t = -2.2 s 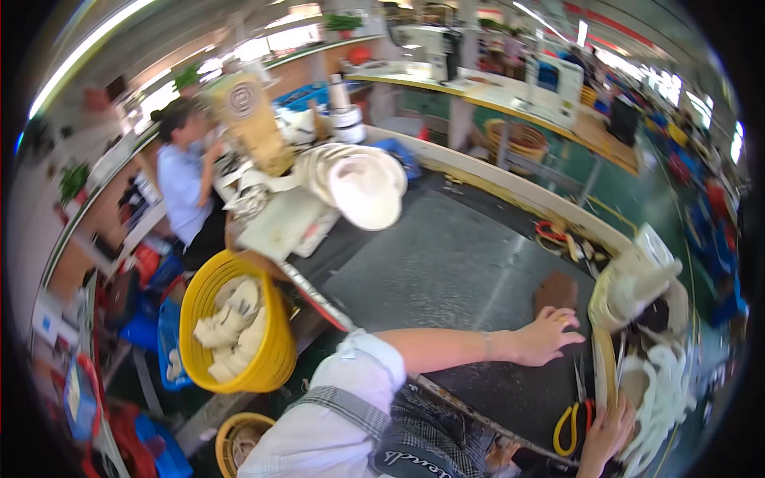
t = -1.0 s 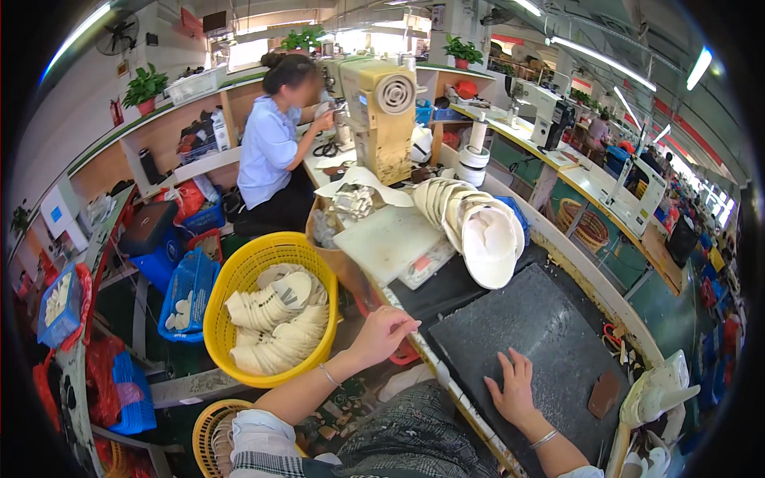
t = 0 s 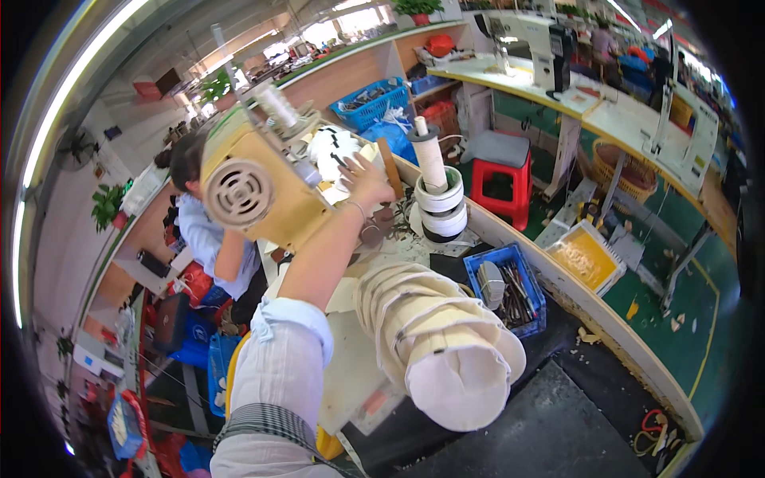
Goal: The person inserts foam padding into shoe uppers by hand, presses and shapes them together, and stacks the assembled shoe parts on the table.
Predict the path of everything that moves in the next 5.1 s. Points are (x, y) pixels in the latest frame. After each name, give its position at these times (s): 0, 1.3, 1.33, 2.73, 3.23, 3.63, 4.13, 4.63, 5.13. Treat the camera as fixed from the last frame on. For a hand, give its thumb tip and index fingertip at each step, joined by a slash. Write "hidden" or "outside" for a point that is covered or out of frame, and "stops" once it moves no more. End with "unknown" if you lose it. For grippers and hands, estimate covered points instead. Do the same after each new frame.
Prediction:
white shoe upper with black heel stripe: (335, 155) (350, 156) (355, 153) (433, 439) outside outside stops
left hand: (392, 199)/(355, 153) (366, 180)/(352, 176) (371, 181)/(356, 176) (467, 436)/(455, 402) outside outside unknown
right hand: outside outside outside outside/(604, 452) unknown

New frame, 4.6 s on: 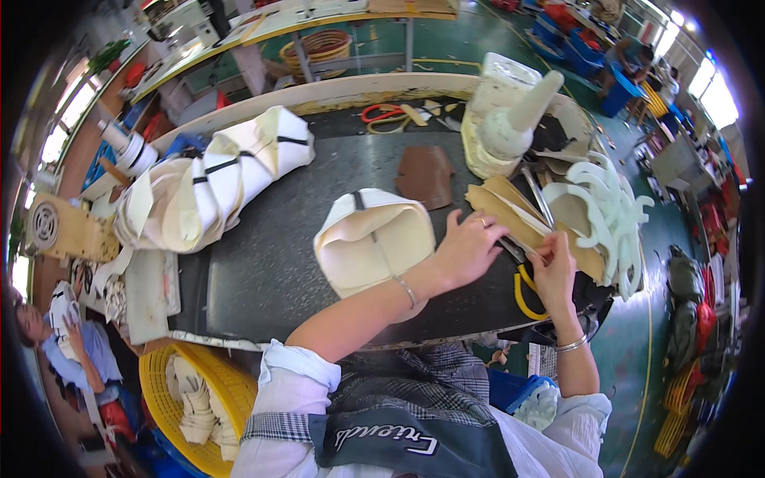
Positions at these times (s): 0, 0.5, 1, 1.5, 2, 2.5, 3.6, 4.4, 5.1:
white shoe upper with black heel stripe: (373, 249) (373, 249) (373, 249) (373, 249) (373, 249) (373, 249) (373, 249) (373, 249) (388, 306)
white oblong foam pad: (514, 219) (459, 269) (342, 272) (399, 313) (391, 294) (381, 303) (422, 237) (359, 222) (384, 264)
left hand: (496, 253)/(502, 233) (473, 288)/(470, 263) (360, 278)/(344, 249) (400, 335)/(396, 313) (376, 318)/(390, 277) (393, 336)/(393, 292) (405, 311)/(398, 227) (336, 220)/(329, 201) (366, 278)/(364, 262)
right hand: (531, 254)/(543, 245) (505, 282)/(507, 276) (432, 305)/(424, 311) (406, 310)/(416, 321) (400, 286)/(395, 309) (387, 294)/(393, 302) (450, 280)/(453, 241) (381, 224)/(383, 210) (402, 261)/(421, 261)

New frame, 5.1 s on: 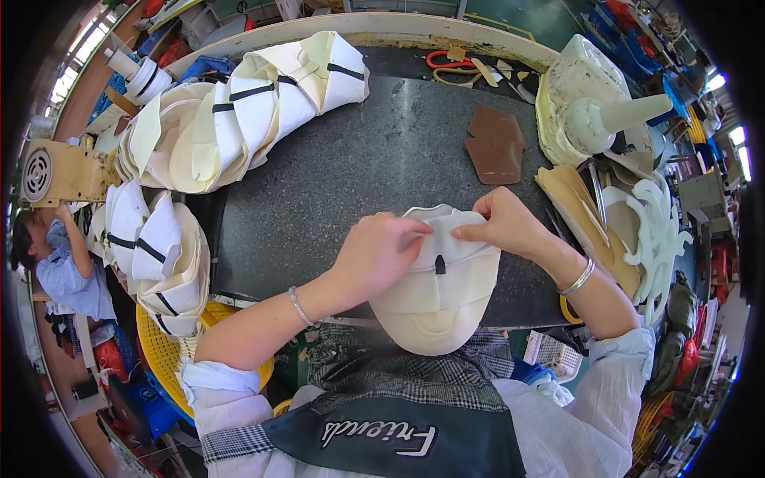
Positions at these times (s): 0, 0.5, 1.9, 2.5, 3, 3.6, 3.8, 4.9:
white shoe upper with black heel stripe: (434, 281) (438, 273) (425, 96) stops
white shoe upper with black heel stripe: (209, 143) (209, 143) (349, 258) (399, 225) stops
white oblong foam pad: (440, 234) (443, 215) hidden hidden hidden hidden hidden hidden
white oblong foam pad: hidden hidden hidden (573, 221) (578, 239) (507, 266) (513, 274) (507, 350)
left hand: (420, 248)/(421, 229) (399, 233)/(406, 216) (352, 216)/(355, 199) (534, 271)/(558, 250) (578, 295)/(591, 232) (476, 319)/(488, 296) (463, 315)/(472, 300) (425, 359)/(464, 317)
right hand: (459, 234)/(478, 237) (461, 235)/(457, 177) (455, 170)/(457, 158) (596, 266)/(599, 264) (587, 301)/(584, 301) (493, 304)/(494, 306) (484, 305)/(492, 312) (525, 351)/(493, 298)

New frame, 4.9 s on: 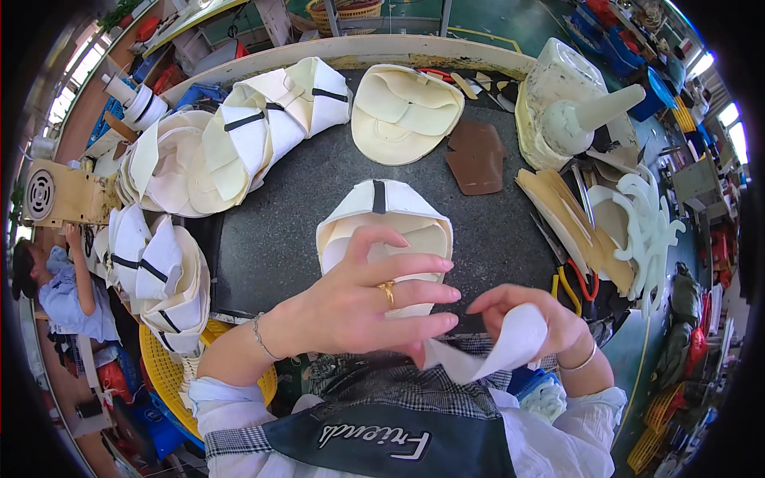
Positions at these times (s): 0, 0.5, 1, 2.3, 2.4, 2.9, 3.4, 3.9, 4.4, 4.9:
white shoe upper with black heel stripe: (384, 233) (409, 293) (402, 306) (410, 299) (410, 297) (410, 313) (410, 110) (409, 82) stops
white shoe upper with black heel stripe: (237, 146) (237, 146) (237, 146) (237, 146) (237, 146) (237, 146) (243, 148) (395, 284) (427, 245) (427, 245)
white oblong foam pad: (493, 353) (548, 263) (407, 220) (400, 254) (402, 252) (402, 272) hidden hidden hidden hidden
left hand: (412, 364)/(445, 321) (382, 278)/(396, 233) (371, 213)/(354, 205) (367, 268)/(368, 238) (370, 277)/(374, 233) (370, 295)/(393, 269) (218, 144)/(232, 106) (319, 200)/(346, 171) (505, 277)/(533, 240) (555, 258)/(553, 223)
right hand: (512, 353)/(478, 304) (572, 298)/(566, 241) (495, 232)/(471, 197) (421, 252)/(441, 231) (422, 253)/(436, 217) (431, 281)/(423, 268) (445, 78)/(446, 54) (535, 226)/(543, 215) (558, 261)/(568, 257) (586, 255)/(583, 258)

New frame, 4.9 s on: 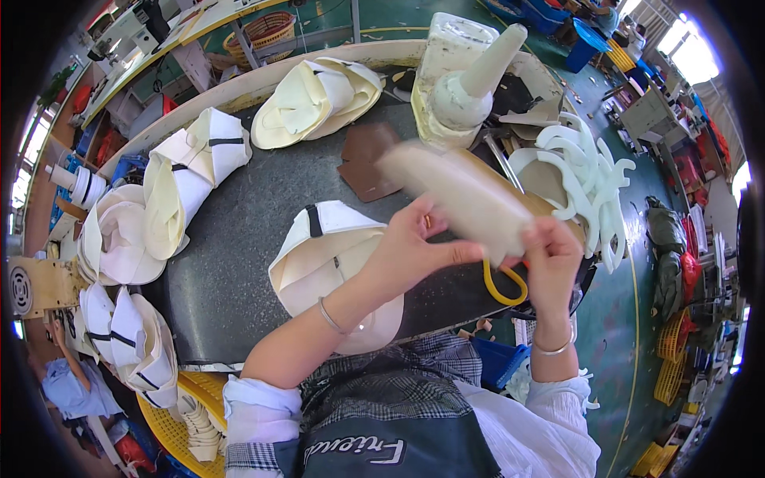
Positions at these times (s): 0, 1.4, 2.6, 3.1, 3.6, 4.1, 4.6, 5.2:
white shoe upper with black heel stripe: (329, 265) (329, 265) (329, 265) (350, 312) (364, 310) (362, 312) (278, 174) (276, 106)
white shoe upper with black heel stripe: (174, 197) (174, 197) (174, 197) (174, 197) (174, 197) (174, 197) (161, 195) (236, 303)
white oblong foam pad: (460, 197) (416, 325) (322, 238) (345, 273) (346, 267) (338, 258) hidden hidden
left hand: (471, 242)/(464, 205) (426, 354)/(432, 312) (272, 269)/(283, 223) (320, 274)/(300, 251) (336, 297)/(332, 261) (333, 288)/(334, 262) (197, 204)/(171, 191) (264, 296)/(262, 288)
right hand: (517, 228)/(514, 232) (423, 325)/(437, 322) (374, 220)/(361, 221) (366, 263)/(379, 259) (355, 261)/(376, 254) (372, 278)/(354, 258) (309, 97)/(308, 94) (230, 190)/(222, 177)

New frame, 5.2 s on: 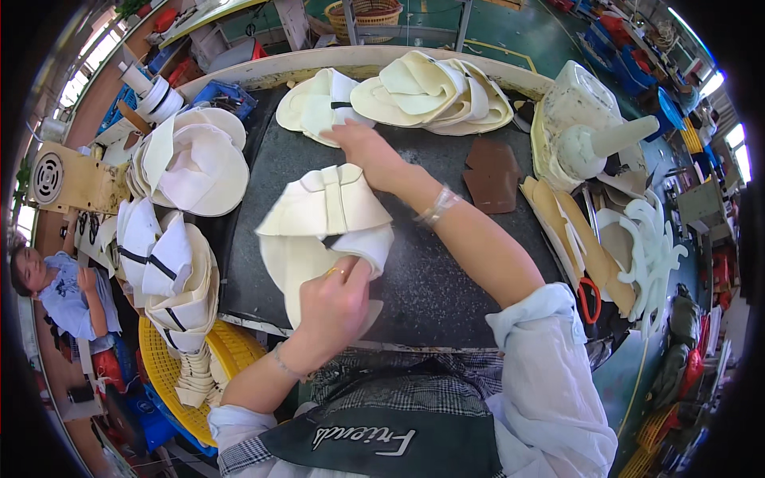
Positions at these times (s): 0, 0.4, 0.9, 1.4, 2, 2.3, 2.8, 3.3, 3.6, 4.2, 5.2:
white shoe upper with black heel stripe: (329, 275) (308, 253) (280, 244) (244, 208) (244, 208) (244, 208) (244, 208) (369, 245) (444, 285) (412, 295) (412, 295)
white shoe upper with gray lining: (323, 203) (316, 180) (408, 196) (396, 264) (44, 241) (90, 222) (103, 235) hidden hidden hidden hidden
white oblong foam pad: hidden hidden hidden hidden hidden hidden hidden (561, 239) (562, 240) (456, 237) (429, 211)
left hand: (356, 276)/(359, 267) (301, 276)/(313, 251) (257, 263)/(262, 242) (385, 231)/(388, 191) (69, 247)/(63, 232) (95, 245)/(95, 234) (144, 177)/(129, 162) (335, 183)/(366, 164) (426, 252)/(438, 206) (505, 263)/(503, 226) (343, 186)/(377, 183)
right hand: (337, 157)/(329, 142) (424, 171)/(422, 181) (440, 186)/(439, 187) (434, 238)/(435, 211) (437, 241)/(419, 236) (442, 256)/(430, 257) (422, 264)/(411, 265) (574, 263)/(582, 247) (587, 267)/(588, 249) (521, 302)/(516, 292) (560, 285)/(543, 273)

